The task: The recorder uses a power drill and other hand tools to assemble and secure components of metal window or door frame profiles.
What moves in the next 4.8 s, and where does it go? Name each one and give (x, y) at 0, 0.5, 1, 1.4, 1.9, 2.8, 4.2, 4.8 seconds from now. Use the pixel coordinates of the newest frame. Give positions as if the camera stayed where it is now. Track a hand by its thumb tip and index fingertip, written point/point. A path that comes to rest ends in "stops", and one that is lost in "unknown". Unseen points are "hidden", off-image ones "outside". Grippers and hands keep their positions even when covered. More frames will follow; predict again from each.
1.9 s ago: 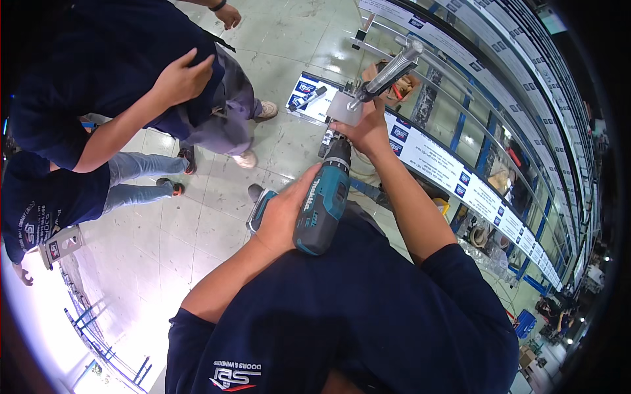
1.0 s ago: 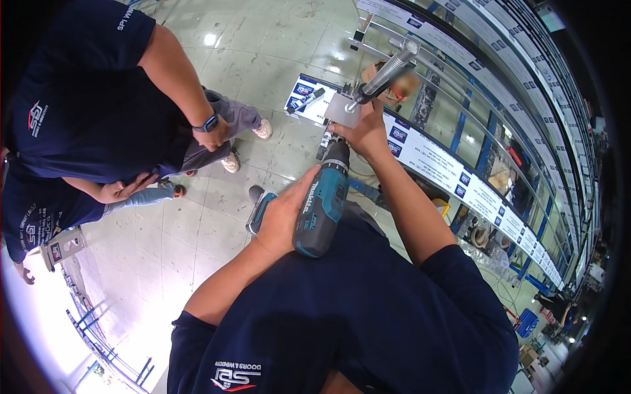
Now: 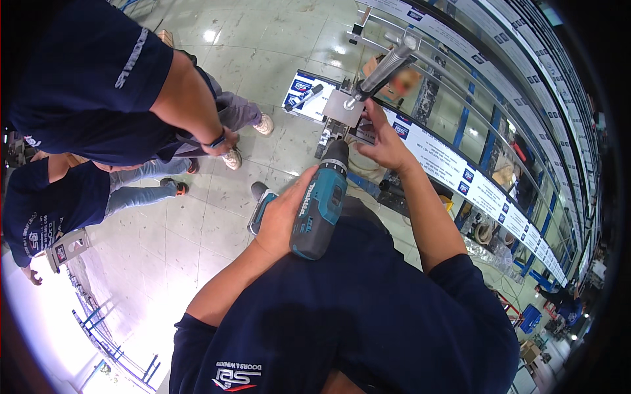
right hand: (350, 147)/(362, 96) (337, 152)/(362, 96) stops

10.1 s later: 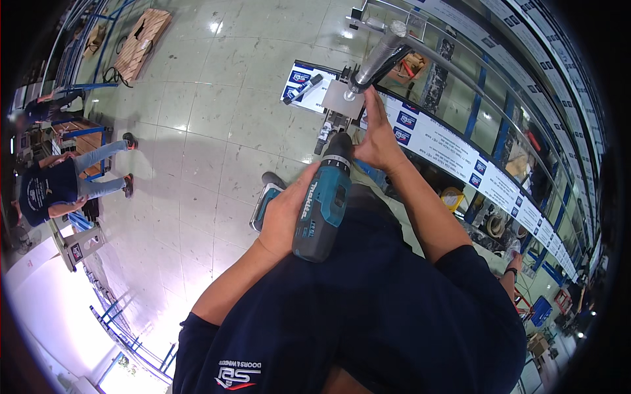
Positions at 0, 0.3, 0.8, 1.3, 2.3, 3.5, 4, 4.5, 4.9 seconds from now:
teal Makita cordless drill: (323, 204) (325, 205) (324, 205) (326, 201) hidden (321, 202) (318, 211) (312, 229) (281, 227)
right hand: (340, 143)/(362, 86) (344, 143)/(363, 88) (342, 144)/(363, 88) (345, 143)/(363, 89) (341, 145)/(363, 87) (347, 142)/(364, 84) (347, 133)/(360, 85) (348, 131)/(363, 82) (340, 126)/(364, 83)

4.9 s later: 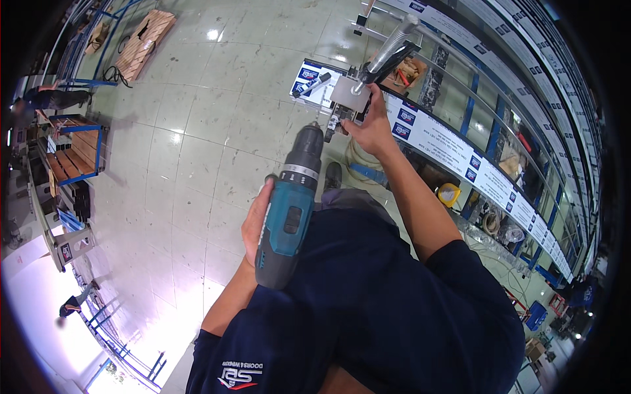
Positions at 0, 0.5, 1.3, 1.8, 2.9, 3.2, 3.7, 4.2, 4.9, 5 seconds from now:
teal Makita cordless drill: (290, 212) (251, 205) (367, 269) (366, 327) (370, 339) hidden hidden hidden hidden hidden
left hand: (294, 218)/(267, 180) (262, 212)/(234, 174) (356, 263)/(397, 266) (354, 296)/(377, 305) (326, 253)/(319, 243) (317, 237)/(310, 231) (324, 207)/(320, 202) (313, 252)/(310, 251) (341, 268)/(340, 260) (350, 268)/(347, 260)
right hand: (343, 123)/(367, 83) (345, 123)/(377, 85) (391, 274)/(373, 250) (369, 346)/(369, 333) (376, 350)/(375, 341) (390, 341)/(386, 335) (436, 261)/(444, 256) (417, 137)/(422, 116) (394, 137)/(403, 96) (394, 137)/(402, 96)

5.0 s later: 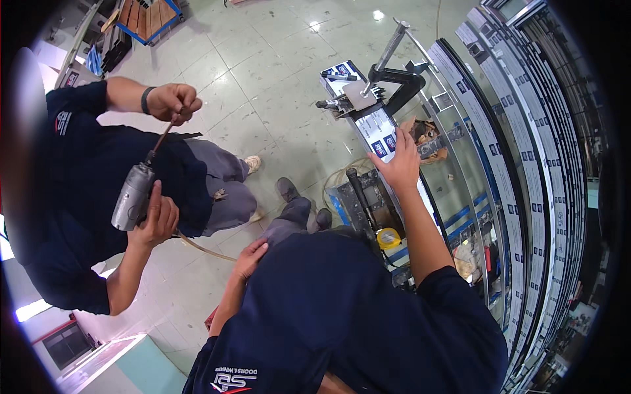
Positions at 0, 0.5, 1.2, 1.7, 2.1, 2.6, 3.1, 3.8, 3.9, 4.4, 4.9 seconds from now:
left hand: (265, 243)/(268, 239) (254, 258)/(257, 255) (246, 257)/(253, 265) (238, 261)/(242, 267) (237, 259)/(243, 266) stops

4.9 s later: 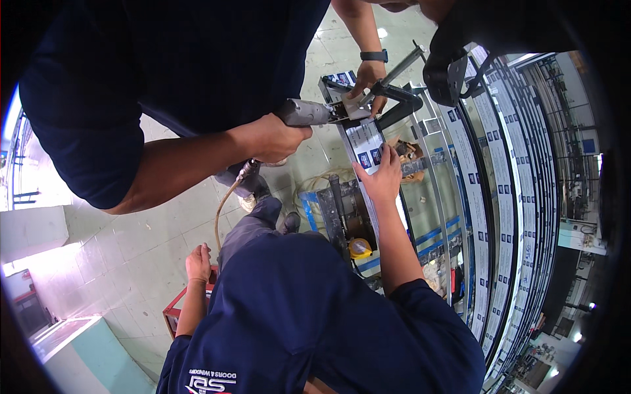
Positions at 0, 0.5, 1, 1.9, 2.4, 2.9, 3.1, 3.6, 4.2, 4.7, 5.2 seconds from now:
teal Makita cordless drill: hidden hidden hidden hidden hidden hidden (190, 333) (194, 327) (194, 341) (184, 334) (187, 198)
left hand: (205, 244)/(209, 252) (239, 227)/(231, 238) (255, 229)/(246, 239) (318, 125)/(319, 110) (323, 137)/(325, 126) (196, 290)/(195, 291) (171, 329)/(170, 329) (205, 331)/(193, 339) (197, 336)/(187, 350) (184, 297)/(163, 295) (198, 210)/(182, 176)
right hand: (356, 165)/(388, 145) (356, 162)/(386, 144) (353, 163)/(386, 145) (353, 163)/(384, 145) (354, 159)/(385, 141) (367, 167)/(393, 148) (371, 155)/(397, 140) (363, 152)/(382, 146) (338, 152)/(348, 139) (327, 115)/(327, 104) (326, 118)/(322, 113)

